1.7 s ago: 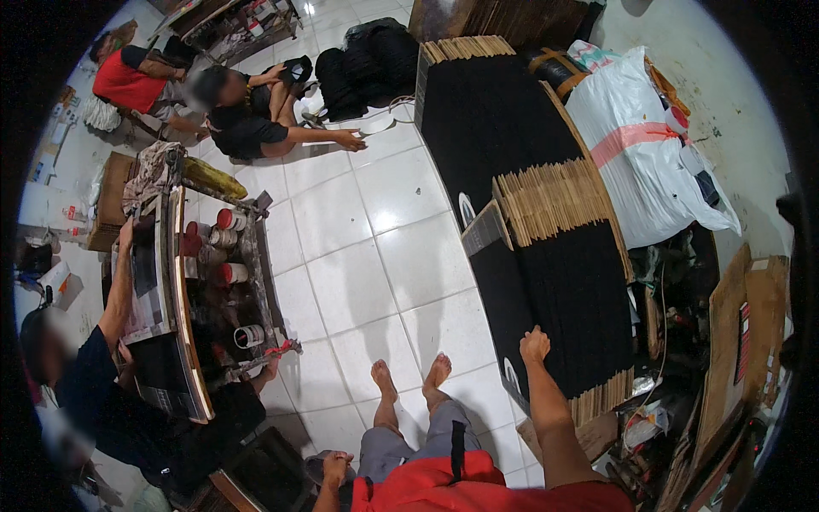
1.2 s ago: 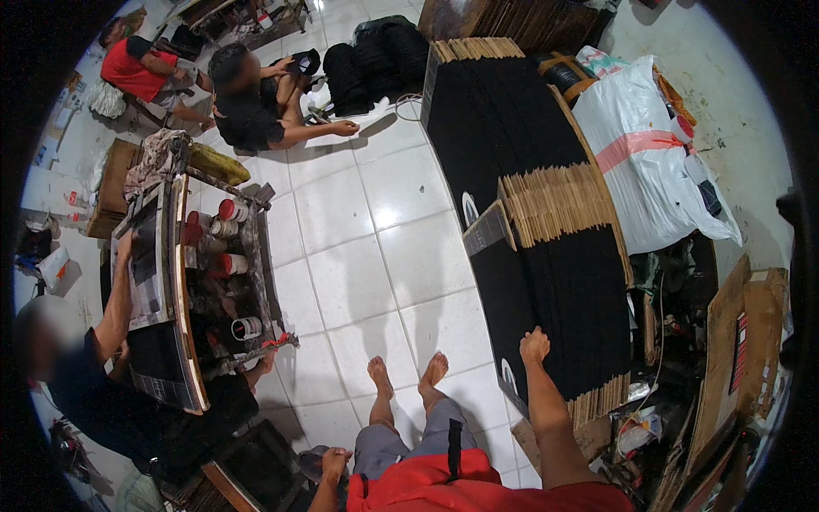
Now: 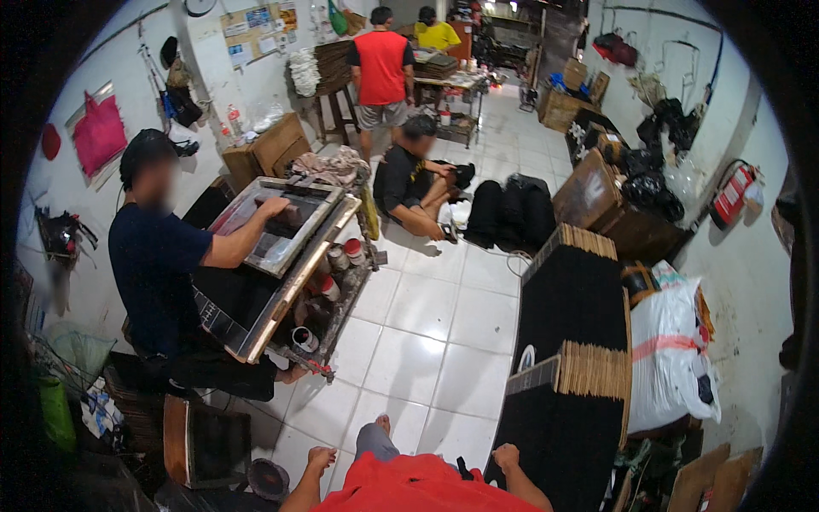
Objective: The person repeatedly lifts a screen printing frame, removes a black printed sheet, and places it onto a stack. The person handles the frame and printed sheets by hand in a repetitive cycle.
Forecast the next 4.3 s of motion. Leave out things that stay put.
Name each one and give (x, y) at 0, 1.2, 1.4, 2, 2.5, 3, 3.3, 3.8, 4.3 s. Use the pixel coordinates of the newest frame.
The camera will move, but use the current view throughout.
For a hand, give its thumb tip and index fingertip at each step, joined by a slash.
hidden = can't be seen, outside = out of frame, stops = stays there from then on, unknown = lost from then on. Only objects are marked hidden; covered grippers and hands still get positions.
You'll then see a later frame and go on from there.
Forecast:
black printed sheet on board: (250, 288) (250, 288) (250, 288) (258, 258) (295, 268) (416, 258) (469, 231) (475, 272) (434, 302)
left hand: (336, 449)/(334, 453) (290, 394)/(293, 398) (264, 390)/(265, 394) (228, 353)/(227, 359) (216, 344)/(206, 344) (312, 213)/(299, 195) (369, 112)/(355, 119) (447, 220)/(428, 208) (459, 317)/(460, 299)
right hand: (496, 453)/(498, 453) (452, 415)/(454, 421) (454, 402)/(455, 406) (289, 270)/(286, 273) (335, 299)/(338, 291) (476, 383)/(475, 361) (509, 403)/(513, 364) (462, 404)/(469, 390) (469, 338)/(476, 333)

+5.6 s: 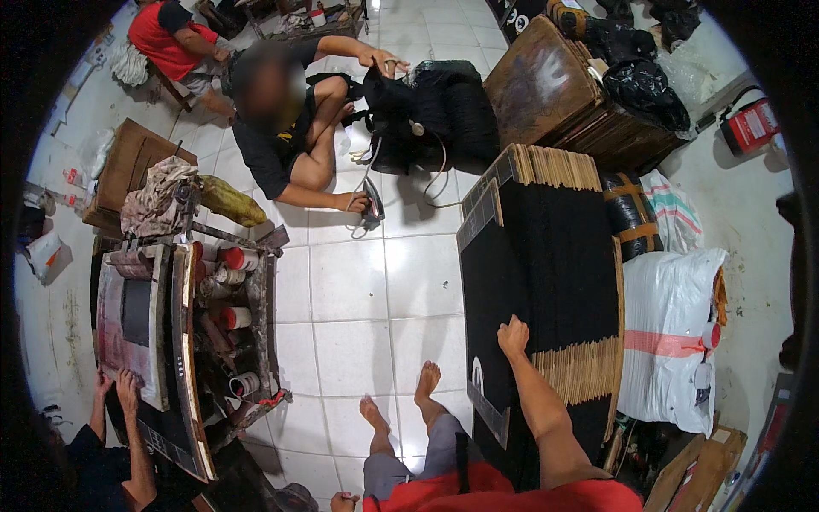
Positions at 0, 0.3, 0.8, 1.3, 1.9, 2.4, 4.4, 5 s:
black printed sheet on board: (489, 307) (491, 284) (496, 271) stops
black printed sheet on board: (164, 416) (164, 416) (164, 416) (164, 416) (164, 416) (164, 416) (130, 404) (140, 440)
left hand: (356, 496)/(349, 496) (355, 496)/(346, 495) (348, 491)/(343, 491) (345, 488)/(348, 489) (336, 458)/(331, 455) (301, 462)/(301, 465) (195, 481)/(197, 482) (187, 494)/(182, 495)
right hand: (506, 325)/(511, 322) (507, 294)/(513, 292) (513, 274)/(517, 273) (513, 275)/(519, 273) (451, 379)/(461, 367) (459, 477)/(464, 472) (187, 405)/(188, 400) (207, 436)/(202, 423)

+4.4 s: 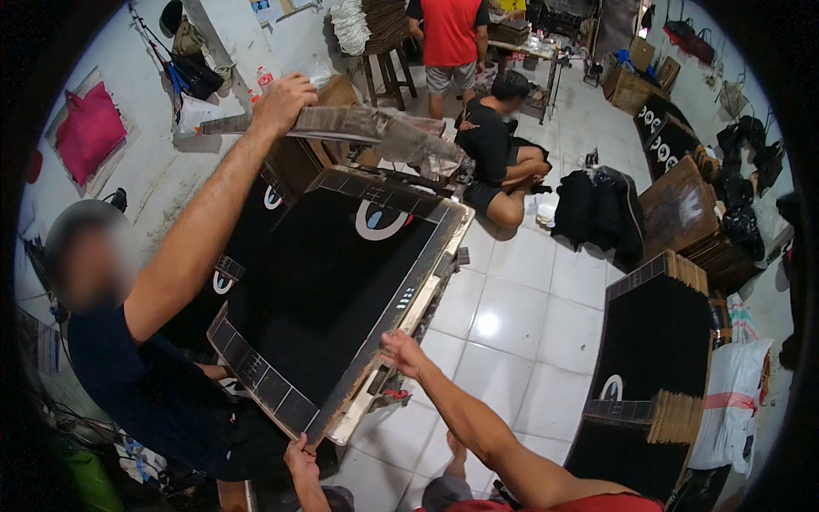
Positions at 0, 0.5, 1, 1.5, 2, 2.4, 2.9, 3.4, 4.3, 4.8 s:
black printed sheet on board: (330, 294) (378, 326) (635, 444) (730, 467) hidden outside (624, 507) (630, 485) (637, 483) (644, 503)
left hand: (302, 433)/(301, 436) (297, 444)/(279, 443) (486, 395)/(461, 363) (787, 313)/(771, 325) outside/(677, 504) outside outside/(463, 506) outside outside (446, 511)/(440, 504)
right hand: (387, 340)/(384, 337) (458, 369)/(454, 354) outside/(629, 500) outside outside outside (596, 502)/(596, 499) (595, 496)/(597, 493) (607, 497)/(609, 495) (587, 507)/(596, 503)

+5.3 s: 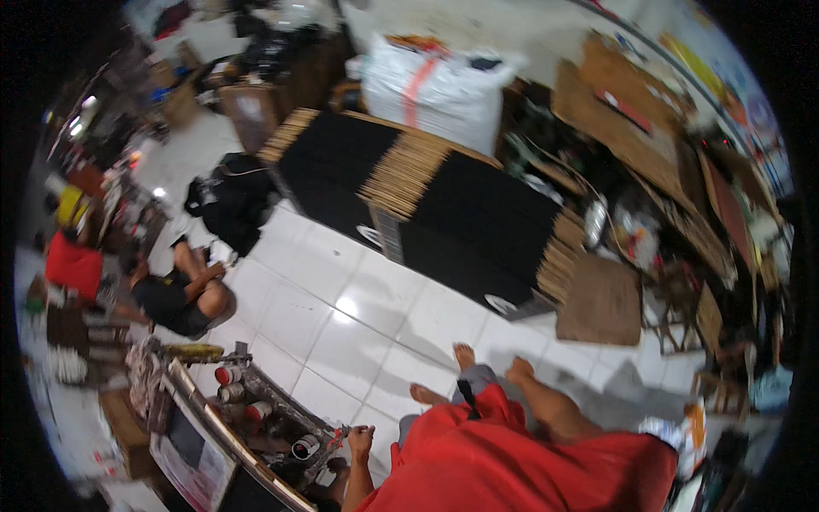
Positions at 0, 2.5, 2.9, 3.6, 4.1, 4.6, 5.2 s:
left hand: (373, 428)/(369, 429) (399, 384)/(402, 388) (409, 387)/(410, 395) (408, 384)/(410, 390) (408, 382)/(412, 390) (407, 387)/(410, 395) (403, 398)/(407, 400)

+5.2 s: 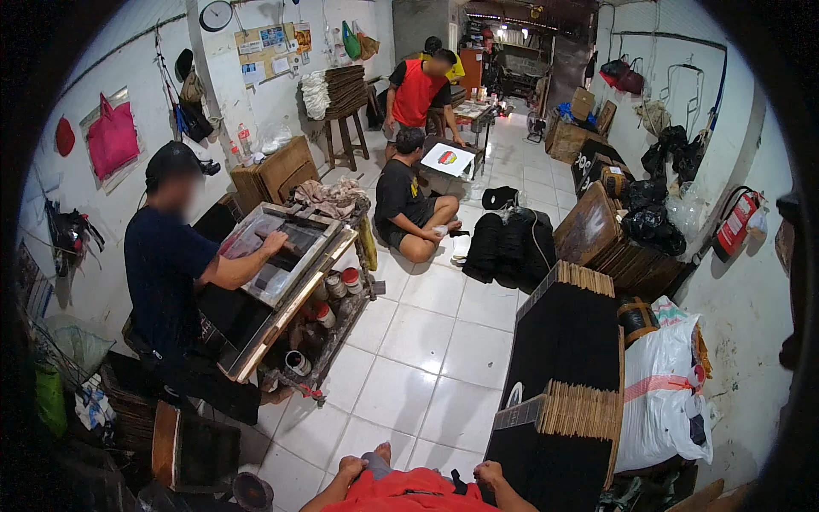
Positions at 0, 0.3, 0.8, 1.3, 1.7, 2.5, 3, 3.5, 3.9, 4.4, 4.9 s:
black printed sheet on board: (237, 314) (237, 314) (237, 314) (237, 314) (237, 314) (253, 280) (339, 314) (452, 293) (466, 289) (406, 329) (463, 364)
left hand: (368, 462)/(366, 466) (335, 458)/(335, 462) (245, 398)/(245, 402) (237, 382)/(242, 390) (237, 384)/(240, 388) (222, 368)/(224, 373) (241, 314)/(238, 313) (349, 168)/(340, 177) (412, 197)/(390, 205) (441, 362)/(441, 339) (371, 388)/(371, 377)
right hand: (475, 471)/(475, 470) (471, 482)/(470, 485) (424, 451)/(425, 451) (411, 462)/(411, 464) (403, 427)/(405, 427) (281, 298)/(281, 293) (374, 383)/(380, 365) (459, 461)/(471, 433) (424, 483)/(432, 472) (447, 371)/(458, 364) (477, 369)/(485, 369)

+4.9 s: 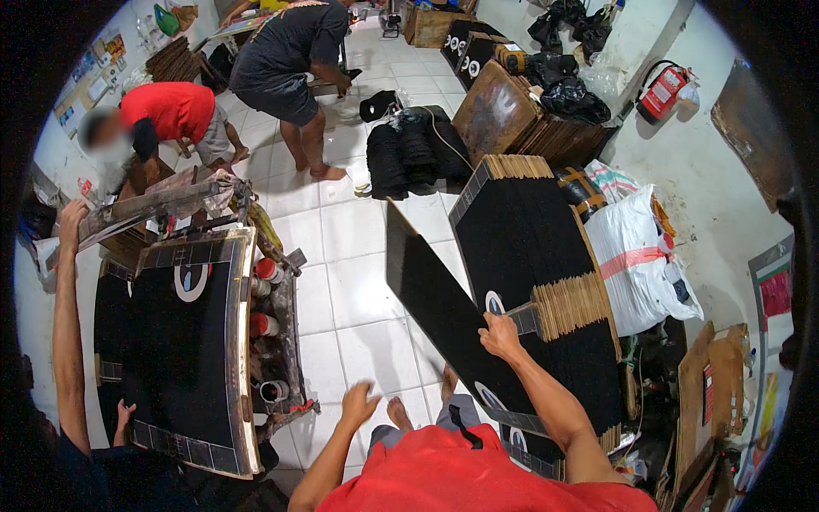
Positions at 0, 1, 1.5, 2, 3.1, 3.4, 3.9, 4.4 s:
black printed sheet on board: (454, 320) (487, 269) (487, 264) (483, 261) (478, 247) stops
left hand: (380, 398)/(371, 385) (423, 471)/(415, 472) (415, 463)/(413, 463) (411, 445)/(407, 448) (350, 432)/(350, 437) (370, 453)/(370, 456) (393, 479)/(391, 482) (351, 471)/(351, 475)
right hand: (483, 329)/(490, 325) (505, 246)/(508, 244) (505, 242)/(508, 241) (506, 243)/(508, 241) (518, 441)/(523, 439) (496, 400)/(498, 399) (511, 428)/(514, 432) (485, 414)/(486, 416)

